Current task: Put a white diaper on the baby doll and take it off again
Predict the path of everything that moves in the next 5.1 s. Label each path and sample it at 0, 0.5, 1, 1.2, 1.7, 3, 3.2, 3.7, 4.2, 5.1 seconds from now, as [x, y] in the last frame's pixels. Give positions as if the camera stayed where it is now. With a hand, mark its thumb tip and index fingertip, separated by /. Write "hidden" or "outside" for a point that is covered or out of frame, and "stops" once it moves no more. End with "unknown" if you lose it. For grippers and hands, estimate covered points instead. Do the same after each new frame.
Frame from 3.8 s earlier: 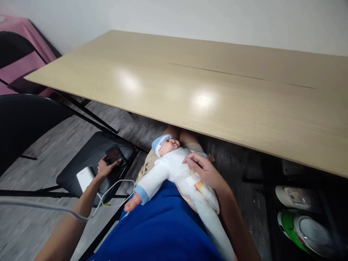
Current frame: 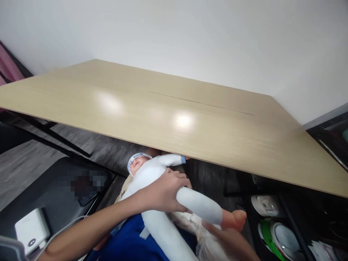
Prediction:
baby doll in white outfit: [153, 186] [148, 189] [148, 189] [149, 189] [150, 198] [186, 139] [184, 129] [188, 108] [189, 96] [188, 90]
left hand: [191, 213]/[191, 196] [187, 234]/[186, 210] [181, 237]/[188, 213] [183, 240]/[189, 219] [132, 201]/[135, 196] [161, 126]/[160, 122] [161, 119]/[157, 116] [170, 101]/[166, 96] [168, 93]/[164, 87] [173, 100]/[171, 98]

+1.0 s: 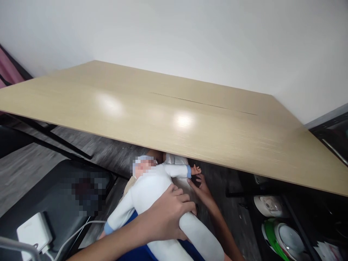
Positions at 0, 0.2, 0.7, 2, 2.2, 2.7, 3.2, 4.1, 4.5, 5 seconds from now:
baby doll in white outfit: [153, 193] [154, 193] [155, 201] [189, 143] [186, 133] [190, 110] [190, 97] [191, 91] stops
white diaper: [178, 168] [182, 165] [182, 165] [182, 165] [182, 165] [182, 165] [182, 165] [182, 165] [183, 181] [181, 179]
left hand: [187, 240]/[193, 216] [190, 244]/[194, 223] [137, 205]/[139, 199] [164, 128]/[163, 123] [164, 120]/[159, 117] [171, 101]/[167, 97] [169, 93]/[165, 87] [177, 101]/[174, 98] [175, 175]/[171, 176] [184, 176]/[182, 179]
right hand: [189, 178]/[193, 170] [188, 181]/[201, 164] [168, 175]/[166, 171] [214, 138]/[217, 137] [211, 129]/[213, 129] [207, 108]/[211, 110] [207, 101]/[211, 100] [213, 121]/[217, 111] [199, 174]/[199, 176] [184, 179]/[183, 176]

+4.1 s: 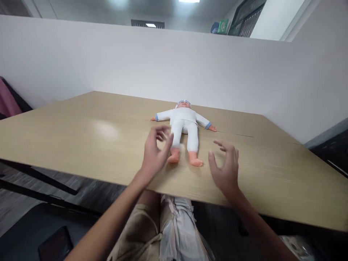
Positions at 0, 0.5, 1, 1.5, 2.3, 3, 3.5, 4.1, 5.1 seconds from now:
baby doll in white outfit: [184, 120] [184, 120] [184, 120] [184, 120] [184, 120] [184, 120] [183, 118] [181, 108] [178, 111]
white diaper: [181, 228] [185, 230] [182, 228] [194, 247] [182, 238] [175, 190] [178, 200] [182, 172] [181, 144]
left hand: [170, 136]/[167, 132] [173, 222]/[169, 222] [184, 225]/[183, 226] outside [173, 242]/[171, 227] [158, 160]/[170, 156] [186, 158]/[193, 161] [200, 121]/[207, 114] [193, 135]/[200, 127]
right hand: [211, 152]/[214, 142] [203, 217]/[203, 217] [186, 229]/[184, 221] outside [200, 226]/[201, 208] [174, 193]/[173, 173] [174, 194]/[168, 172] [176, 144]/[174, 136] [190, 136]/[190, 127]

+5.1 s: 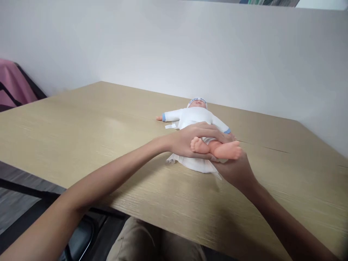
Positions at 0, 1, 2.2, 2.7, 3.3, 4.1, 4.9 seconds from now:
baby doll in white outfit: [196, 120] [197, 124] [194, 132] stops
white diaper: [195, 161] [194, 157] [197, 128] [195, 140] [193, 146] [191, 152] [191, 152]
left hand: [217, 160]/[229, 150] [168, 158]/[183, 161] [190, 111]/[187, 113] [191, 121]/[186, 124] [188, 126]/[182, 128] [215, 150]/[211, 138] [212, 151]/[209, 138]
right hand: [208, 153]/[209, 141] [226, 167]/[211, 158] [209, 113]/[208, 120] [209, 122]/[206, 127] [218, 147]/[217, 144] [218, 154]/[224, 158] [209, 135]/[216, 142]

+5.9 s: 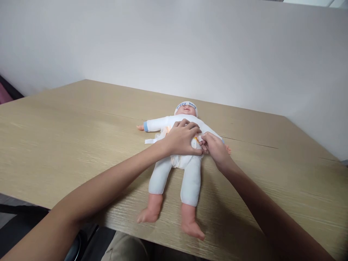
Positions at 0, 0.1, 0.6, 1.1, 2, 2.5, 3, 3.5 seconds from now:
white diaper: [181, 154] [181, 155] [181, 150] [181, 147] [179, 150] [181, 152] [181, 150] [181, 148]
left hand: [202, 151]/[201, 135] [202, 152]/[201, 135] [190, 138]/[192, 122] [174, 124]/[170, 127] [161, 129]/[150, 135] [172, 120]/[168, 129] [171, 127]/[165, 126] [172, 172]/[169, 172]

